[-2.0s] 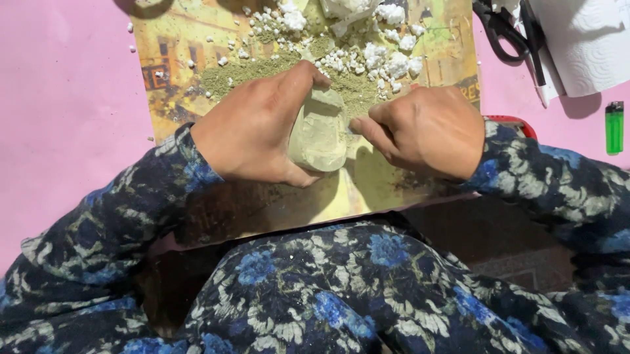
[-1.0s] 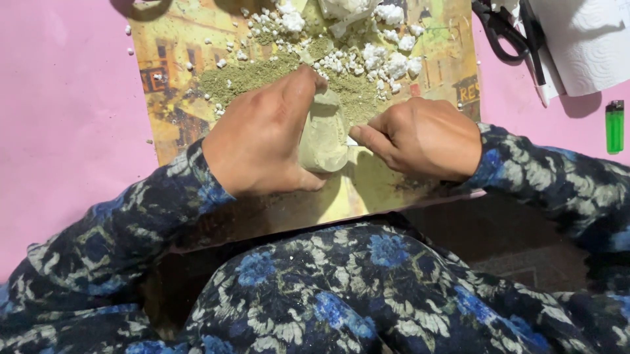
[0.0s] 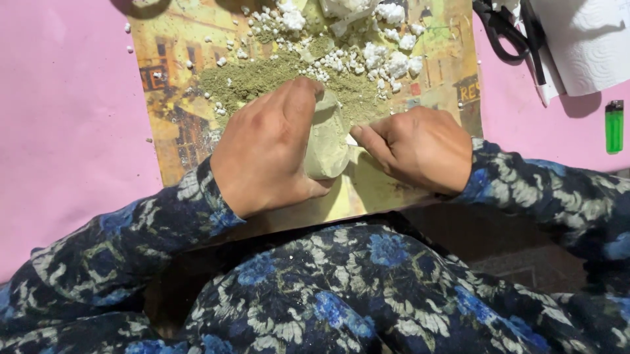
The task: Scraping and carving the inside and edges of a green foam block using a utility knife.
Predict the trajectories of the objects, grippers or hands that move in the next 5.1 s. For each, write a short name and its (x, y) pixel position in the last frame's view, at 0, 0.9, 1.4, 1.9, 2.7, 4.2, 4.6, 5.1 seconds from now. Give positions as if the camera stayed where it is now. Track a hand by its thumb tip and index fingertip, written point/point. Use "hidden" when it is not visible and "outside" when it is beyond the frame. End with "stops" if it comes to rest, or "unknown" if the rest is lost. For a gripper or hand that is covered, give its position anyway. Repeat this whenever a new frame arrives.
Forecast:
green foam block: (326, 136) (326, 139) (326, 143) (327, 144) (299, 131) (293, 105) stops
red utility knife: (352, 141) (352, 149) (350, 149) (344, 126) (364, 124) (365, 161) (385, 168) (410, 116)
left hand: (333, 182)/(318, 91) (333, 185)/(316, 95) (327, 184)/(317, 99) (327, 186)/(318, 102) (304, 139)/(316, 105) (298, 159)/(288, 60) (299, 162)/(287, 60) (301, 173)/(279, 43)
right hand: (354, 132)/(382, 148) (355, 135)/(393, 165) (352, 134)/(391, 171) (352, 120)/(379, 134) (367, 115)/(391, 148) (375, 163)/(328, 116) (383, 174)/(330, 114) (416, 108)/(422, 116)

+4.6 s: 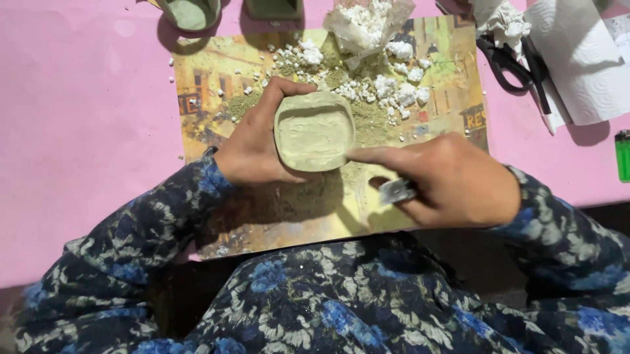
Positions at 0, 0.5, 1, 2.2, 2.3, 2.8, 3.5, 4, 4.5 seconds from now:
green foam block: (314, 132) (314, 135) (323, 143) (318, 161) (315, 150) (319, 140) (325, 116) (315, 135) (315, 133)
red utility knife: (398, 191) (422, 144) (410, 149) (414, 142) (413, 140) (410, 162) (355, 135) (381, 106) (336, 85)
left hand: (318, 184)/(311, 94) (319, 194)/(305, 80) (300, 200)/(326, 100) (311, 204)/(321, 115) (308, 193)/(328, 109) (283, 96)/(325, 109) (319, 206)/(308, 68) (319, 192)/(307, 95) (329, 179)/(308, 89)
right hand: (396, 197)/(347, 141) (427, 137)/(434, 144) (417, 144)/(426, 156) (419, 138)/(427, 154) (423, 133)/(423, 150) (373, 204)/(385, 78) (314, 169)/(363, 84) (402, 92)/(391, 116) (341, 80)/(357, 87)

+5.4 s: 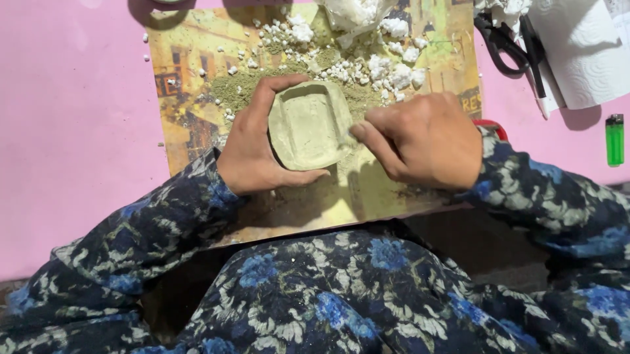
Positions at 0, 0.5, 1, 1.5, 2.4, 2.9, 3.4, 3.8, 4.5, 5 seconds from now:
green foam block: (310, 126) (307, 126) (286, 102) (288, 117) (301, 120) (304, 119) stops
red utility knife: (348, 138) (343, 124) (394, 95) (395, 109) (336, 134) (339, 121) (339, 116) (339, 89) (336, 147) (339, 146)
left hand: (321, 173)/(302, 79) (321, 174)/(302, 81) (282, 130)/(276, 55) (276, 154)/(287, 66) (301, 167)/(298, 81) (301, 165)/(299, 81) (304, 167)/(300, 83) stops
right hand: (356, 126)/(380, 136) (354, 115)/(382, 132) (377, 113)/(426, 120) (410, 101)/(418, 131) (345, 125)/(365, 141) (348, 113)/(369, 131) (346, 113)/(373, 133) (343, 78)/(376, 104) (344, 132)/(370, 147) (346, 136)/(371, 149)

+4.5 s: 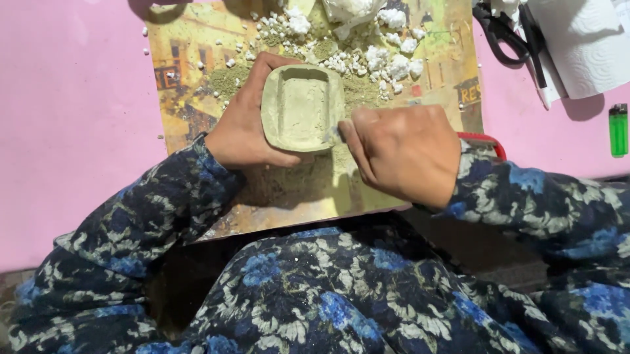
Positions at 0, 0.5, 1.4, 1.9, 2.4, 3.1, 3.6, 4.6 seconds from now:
green foam block: (302, 108) (304, 108) (304, 112) (304, 111) (303, 114) (305, 113) (306, 113) (288, 99)
red utility knife: (334, 134) (336, 133) (345, 71) (343, 94) (340, 115) (358, 113) (410, 104) (414, 103)
left hand: (303, 155)/(296, 68) (305, 155)/(297, 68) (301, 161)/(298, 71) (302, 160)/(296, 74) (302, 161)/(297, 74) (315, 171)/(300, 53) (317, 179)/(332, 170) (287, 160)/(284, 17)
right hand: (342, 118)/(368, 133) (344, 122)/(369, 136) (351, 62)/(382, 87) (351, 83)/(386, 111) (350, 108)/(383, 133) (365, 114)/(391, 141) (383, 122)/(423, 121) (424, 93)/(425, 118)

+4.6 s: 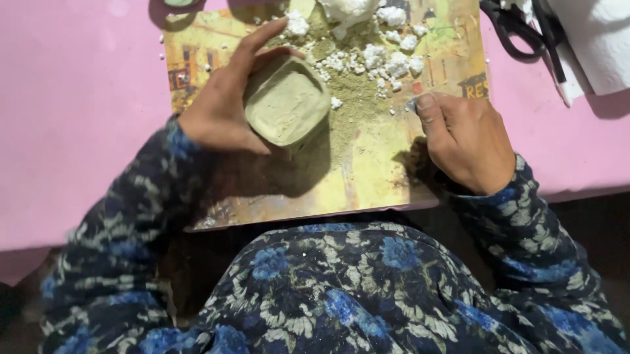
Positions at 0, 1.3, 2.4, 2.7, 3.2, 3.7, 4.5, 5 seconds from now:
green foam block: (286, 101) (295, 108) (297, 109) (297, 110) (305, 100) (330, 98) (353, 98) (359, 98)
red utility knife: (413, 104) (335, 74) (343, 97) (343, 136) (521, 92) (537, 28) (559, 53) (561, 67)
left hand: (287, 160)/(280, 22) (298, 154)/(295, 48) (303, 154)/(294, 42) (310, 154)/(289, 42) (326, 145)/(291, 34) (340, 151)/(326, 39) (367, 142)/(341, 41) (370, 145)/(345, 51)
right hand: (422, 94)/(426, 119) (345, 62)/(367, 76) (349, 82)/(375, 102) (344, 131)/(372, 146) (381, 76)/(397, 87) (369, 74)/(401, 69) (383, 75)/(422, 82) (395, 85)/(427, 91)

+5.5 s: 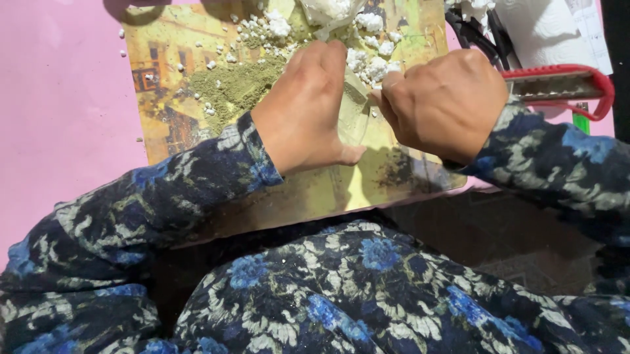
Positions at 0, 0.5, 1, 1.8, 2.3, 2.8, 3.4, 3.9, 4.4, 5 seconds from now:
green foam block: (351, 110) (354, 111) (355, 111) (355, 107) (335, 106) (285, 96) (283, 96) (298, 102) (297, 112) (297, 105)
red utility knife: (532, 87) (532, 85) (531, 87) (520, 46) (536, 60) (382, 106) (382, 105) (373, 101) (333, 98) (326, 101)
left hand: (362, 155)/(336, 65) (363, 154)/(341, 68) (364, 152)/(341, 68) (359, 152)/(339, 64) (334, 160)/(349, 48) (299, 149)/(259, 45) (311, 155)/(234, 52) (307, 153)/(296, 61) (304, 156)/(299, 63) (300, 152)/(296, 58)
right hand: (384, 101)/(415, 108) (386, 99)/(422, 112) (378, 92)/(419, 105) (374, 95)/(407, 84) (386, 83)/(425, 83) (386, 108)/(410, 109) (389, 101)/(405, 114) (382, 102)/(389, 104) (340, 99)/(367, 103) (331, 104)/(357, 115)

